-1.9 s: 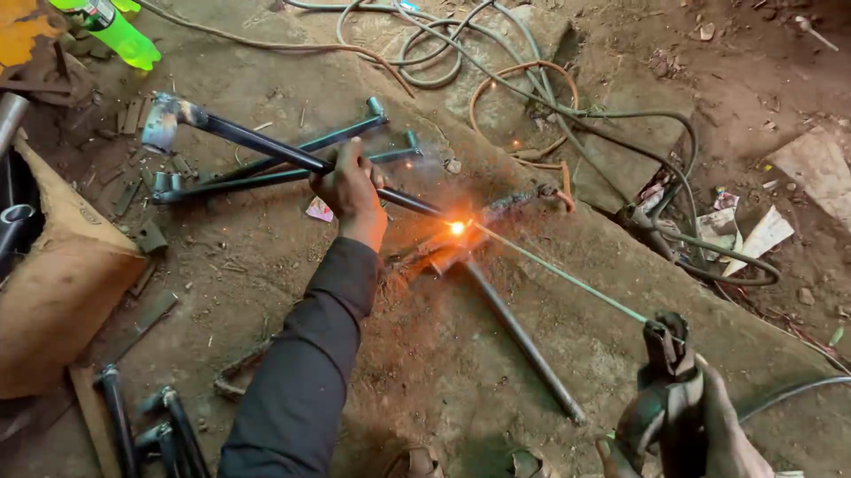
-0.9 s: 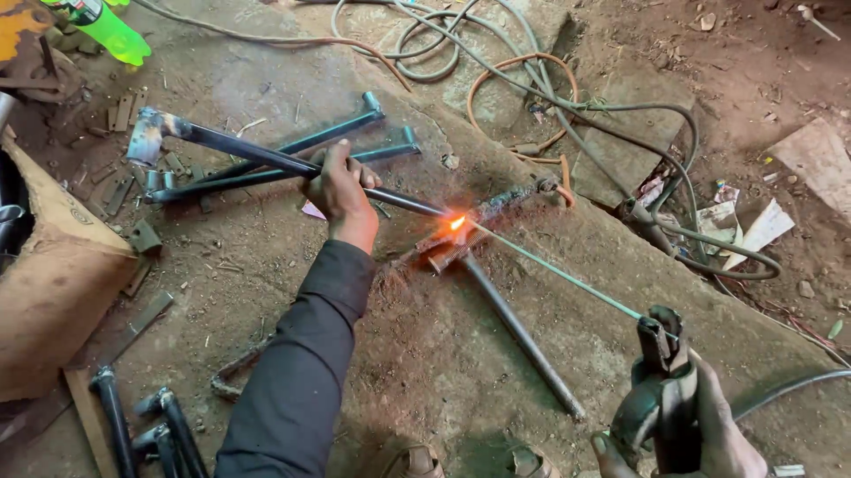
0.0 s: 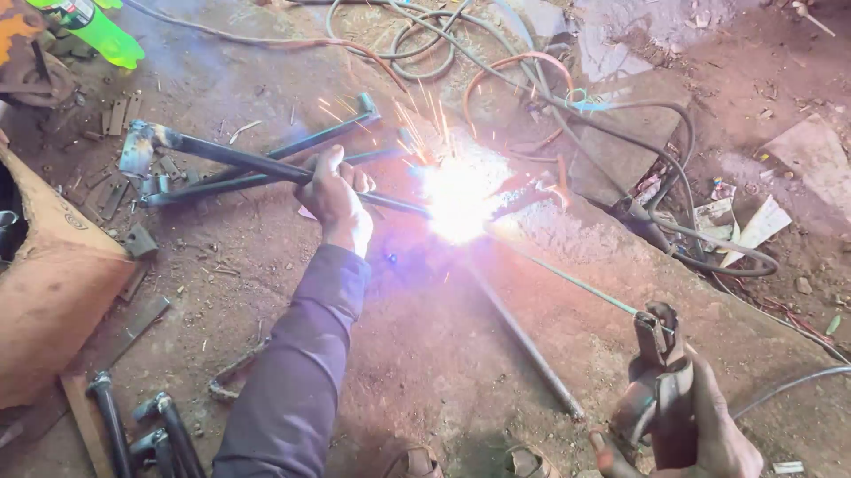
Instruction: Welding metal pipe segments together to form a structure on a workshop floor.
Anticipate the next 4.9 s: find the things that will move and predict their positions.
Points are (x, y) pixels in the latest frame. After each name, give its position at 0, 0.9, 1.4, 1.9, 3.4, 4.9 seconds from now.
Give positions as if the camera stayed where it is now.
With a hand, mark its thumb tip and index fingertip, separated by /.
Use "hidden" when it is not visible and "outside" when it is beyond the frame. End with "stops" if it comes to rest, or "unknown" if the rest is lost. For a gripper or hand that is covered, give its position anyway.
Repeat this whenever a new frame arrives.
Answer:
dark steel pipe with end sleeves: (290, 173) (298, 193) (298, 199) (296, 200) (361, 304) (369, 299)
electrode holder with welding rod: (662, 381) (673, 384) (677, 385) (673, 385) (713, 383) hidden
left hand: (335, 148)/(332, 167) (329, 161)/(327, 177) (325, 168)/(327, 183) (326, 172)/(327, 185) (386, 286)/(372, 291) (399, 275)/(391, 276)
right hand: (606, 430)/(688, 349) (610, 419)/(699, 343) (608, 419)/(701, 345) (614, 427)/(693, 347) (645, 421)/(716, 362) unknown

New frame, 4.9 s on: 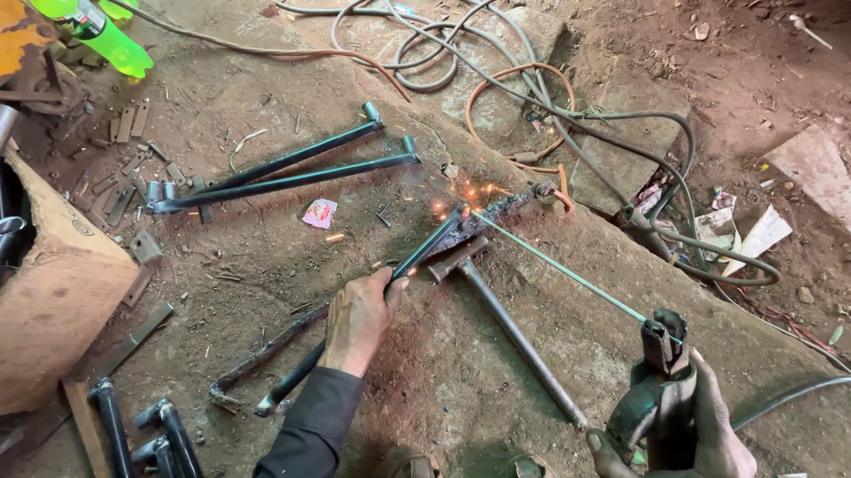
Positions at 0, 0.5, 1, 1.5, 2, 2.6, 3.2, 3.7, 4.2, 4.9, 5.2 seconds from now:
dark steel pipe with end sleeves: (370, 303) (370, 307) (372, 307) (373, 307) (370, 310) (370, 309) (370, 308) (377, 326) stops
electrode holder with welding rod: hidden hidden (665, 389) (666, 387) (667, 386) (677, 391) (710, 383) (661, 403) (637, 394) (681, 378) (592, 400)
left hand: (400, 279)/(392, 281) (402, 282)/(390, 276) (401, 282)/(388, 285) (405, 285)/(392, 281) (399, 285)/(389, 286) (405, 287)/(390, 289) (402, 291)/(393, 295) (411, 301)/(406, 304) stops

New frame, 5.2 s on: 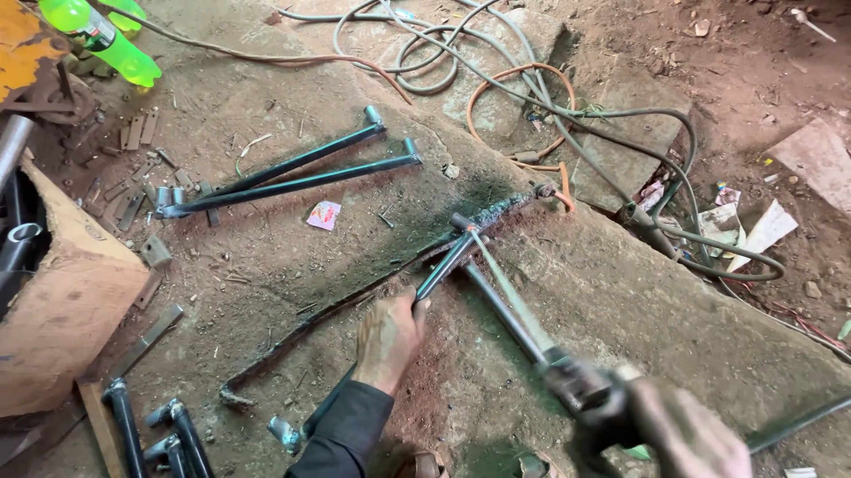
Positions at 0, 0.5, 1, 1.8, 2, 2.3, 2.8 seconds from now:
electrode holder with welding rod: (598, 398) (694, 388) (635, 395) (648, 395) (641, 396) (633, 396) (693, 377)
right hand: (612, 405)/(635, 358) (635, 415)/(729, 342) (593, 429)/(666, 356) (596, 429)/(673, 355) (591, 431)/(661, 358) (590, 429)/(665, 359) (644, 424)/(679, 389)

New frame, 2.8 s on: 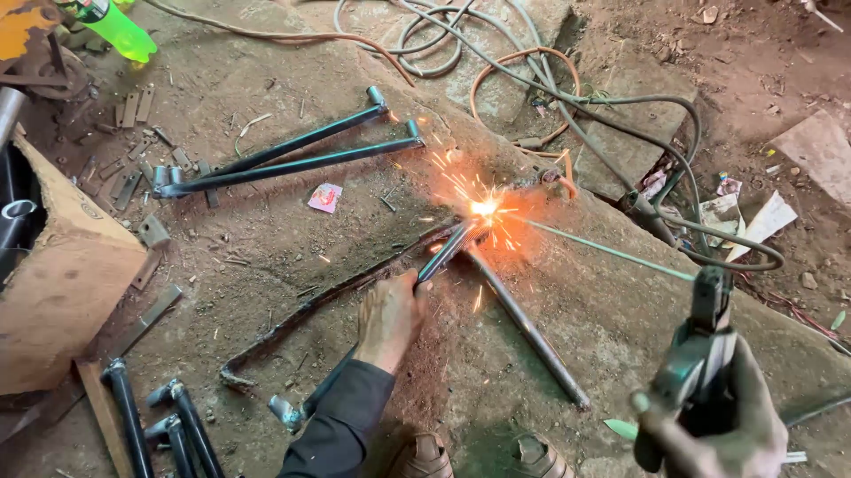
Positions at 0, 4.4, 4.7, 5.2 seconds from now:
dark steel pipe with end sleeves: (390, 315) hidden (378, 298) (380, 288)
electrode holder with welding rod: (694, 358) (650, 365) (693, 362) (685, 365)
left hand: (425, 284)/(416, 292) (426, 281)/(417, 279) (413, 262)/(401, 276) (430, 261)/(401, 275)
right hand: (645, 404)/(680, 370) (595, 406)/(655, 336) (632, 393)/(715, 336) (620, 396)/(700, 335)

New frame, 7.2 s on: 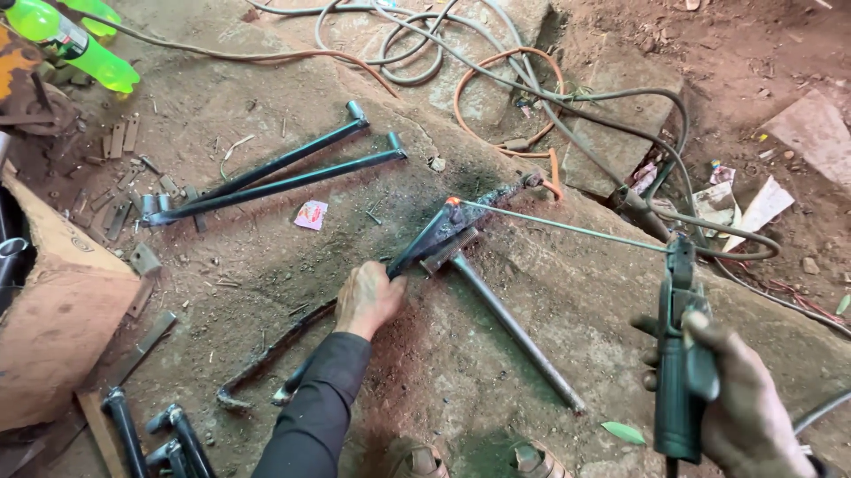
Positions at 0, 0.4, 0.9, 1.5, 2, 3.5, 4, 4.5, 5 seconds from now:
electrode holder with welding rod: (682, 352) (636, 348) (690, 326) (681, 329) (638, 304) (622, 277) (637, 335) stops
right hand: (688, 328)/(676, 304) (599, 386)/(667, 315) (710, 287)/(673, 281) (699, 322)/(688, 288) (594, 352)/(677, 266) (588, 346)/(656, 240) (592, 381)/(662, 298) (592, 377)/(655, 301) (597, 379)/(663, 300)

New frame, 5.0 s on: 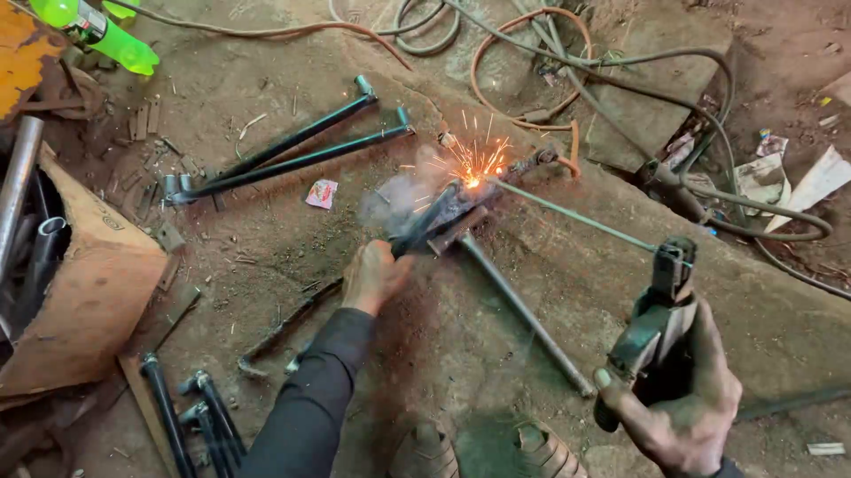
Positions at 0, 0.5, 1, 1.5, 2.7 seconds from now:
right hand: (608, 373)/(686, 291) (602, 376)/(649, 298) (614, 376)/(684, 298) (614, 379)/(698, 304) (615, 379)/(675, 312)

